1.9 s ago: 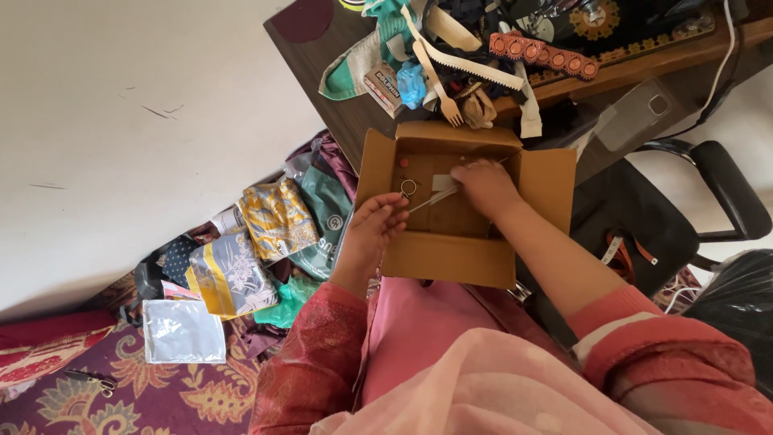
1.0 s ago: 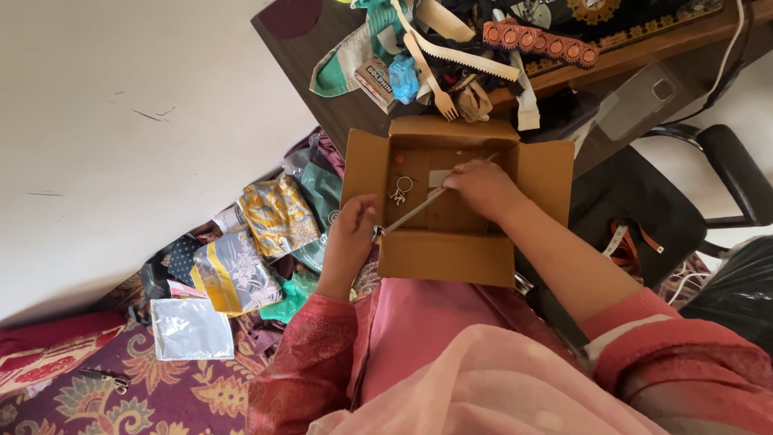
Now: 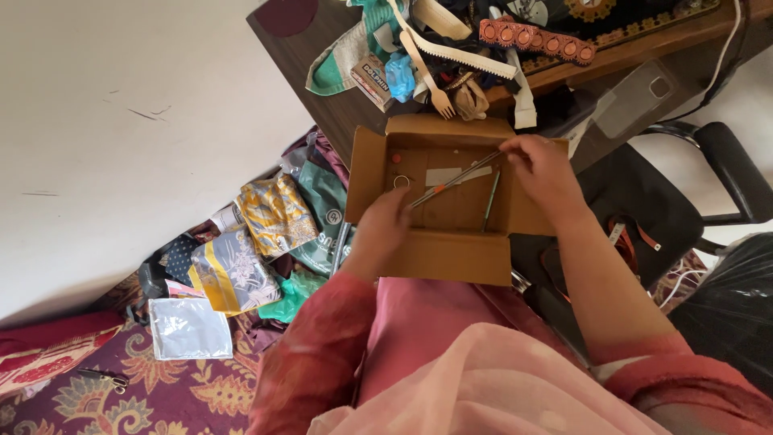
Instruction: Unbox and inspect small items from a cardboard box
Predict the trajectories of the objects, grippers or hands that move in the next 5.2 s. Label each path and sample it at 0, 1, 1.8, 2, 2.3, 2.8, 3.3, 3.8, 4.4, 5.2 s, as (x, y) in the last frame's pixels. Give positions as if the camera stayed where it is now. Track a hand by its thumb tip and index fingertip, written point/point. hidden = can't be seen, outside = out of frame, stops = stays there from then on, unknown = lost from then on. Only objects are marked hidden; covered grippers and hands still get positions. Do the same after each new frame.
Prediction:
thin metal rod with orange band: (454, 181) (437, 193) (489, 181) stops
thin green pen: (492, 197) hidden hidden hidden hidden hidden (601, 156) (593, 138) (593, 149) (612, 154)
white paper strips: (447, 176) (447, 176) (447, 176) (447, 176) (447, 176) (455, 177) (453, 178) (453, 176) (451, 158) (553, 165)
left hand: (408, 206)/(409, 187) (477, 173)/(478, 171) (439, 184)/(435, 167) (440, 183)/(435, 166) (436, 182)/(434, 163) (444, 181)/(438, 161) (441, 187)/(431, 168) (435, 186)/(437, 172) (442, 167)/(440, 162) (528, 176)/(532, 177)
right hand: (510, 158)/(503, 146) (490, 219)/(497, 203) (485, 204)/(482, 200) (479, 200)/(475, 198) (480, 194)/(472, 193) (468, 174)/(463, 161) (601, 149)/(601, 139) (567, 144)/(580, 144) (575, 154)/(572, 165) (534, 158)/(515, 156)

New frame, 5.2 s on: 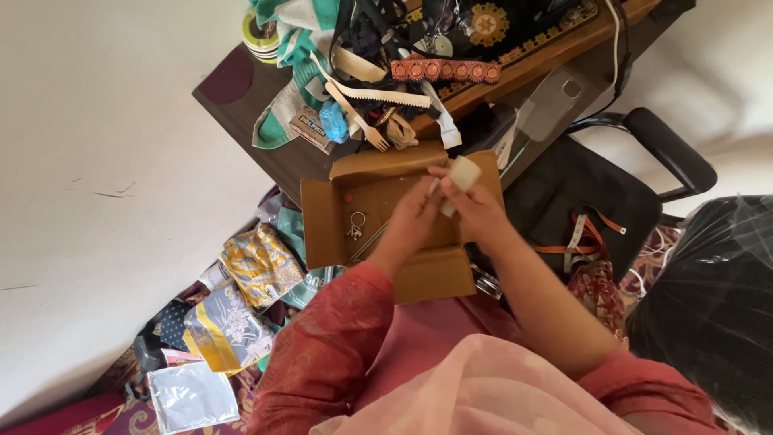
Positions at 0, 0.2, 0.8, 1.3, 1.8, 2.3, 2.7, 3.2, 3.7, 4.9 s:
white paper strips: (459, 179) (510, 156) (556, 106) (537, 101) (539, 109) stops
metal keychain with charm: (356, 225) (356, 225) (356, 225) (356, 225) (368, 223) (382, 221) (430, 238) (511, 193) (516, 149) (518, 145)
small red button: (349, 197) (349, 197) (349, 197) (349, 197) (349, 197) (349, 197) (349, 197) hidden hidden (364, 203)
left hand: (445, 192)/(450, 192) (404, 177)/(434, 193) (364, 182)/(369, 179) (351, 218)/(344, 194) (359, 225)/(357, 220) (369, 227)/(368, 211) (400, 212)/(405, 206) (362, 199)/(362, 198) (354, 203)/(353, 203) (360, 209)/(356, 190)
right hand: (443, 175)/(430, 176) (497, 150)/(477, 154) (542, 100)/(540, 107) (540, 99)/(550, 93) (473, 183)/(463, 172) (425, 209)/(420, 196) (431, 208)/(417, 216) (518, 174)/(510, 162) (531, 134)/(527, 129) (546, 146)/(550, 142)

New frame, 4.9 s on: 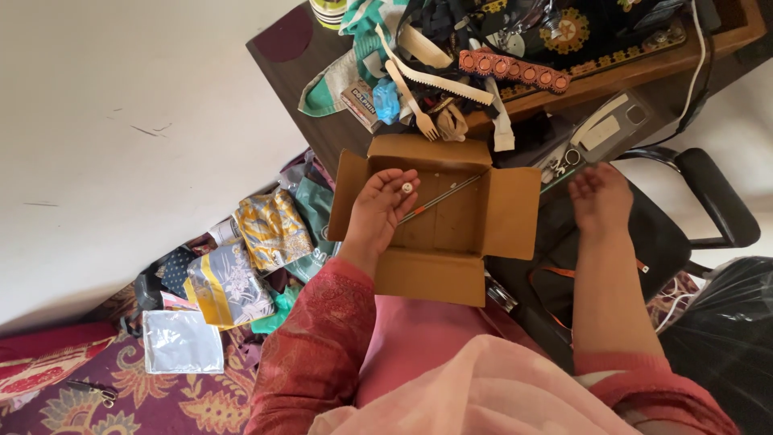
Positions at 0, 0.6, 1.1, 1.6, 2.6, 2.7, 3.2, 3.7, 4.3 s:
thin metal rod with orange band: (432, 202) (417, 212) (407, 208) (368, 175) (316, 212) (320, 212) (319, 210) (316, 212) (318, 217)
left hand: (400, 194)/(400, 174) (343, 201)/(340, 202) (346, 226)/(329, 215) (367, 224)/(360, 212) (352, 230)/(338, 244) (352, 231)/(344, 251) (353, 232)/(349, 250) stops
right hand: (600, 168)/(604, 164) (418, 221)/(407, 206) (418, 213)/(404, 209) (409, 197)/(394, 179) (396, 205)/(388, 197) (396, 202)/(391, 199) (387, 191)/(385, 180) (374, 192)/(379, 184) (380, 238)/(368, 239)

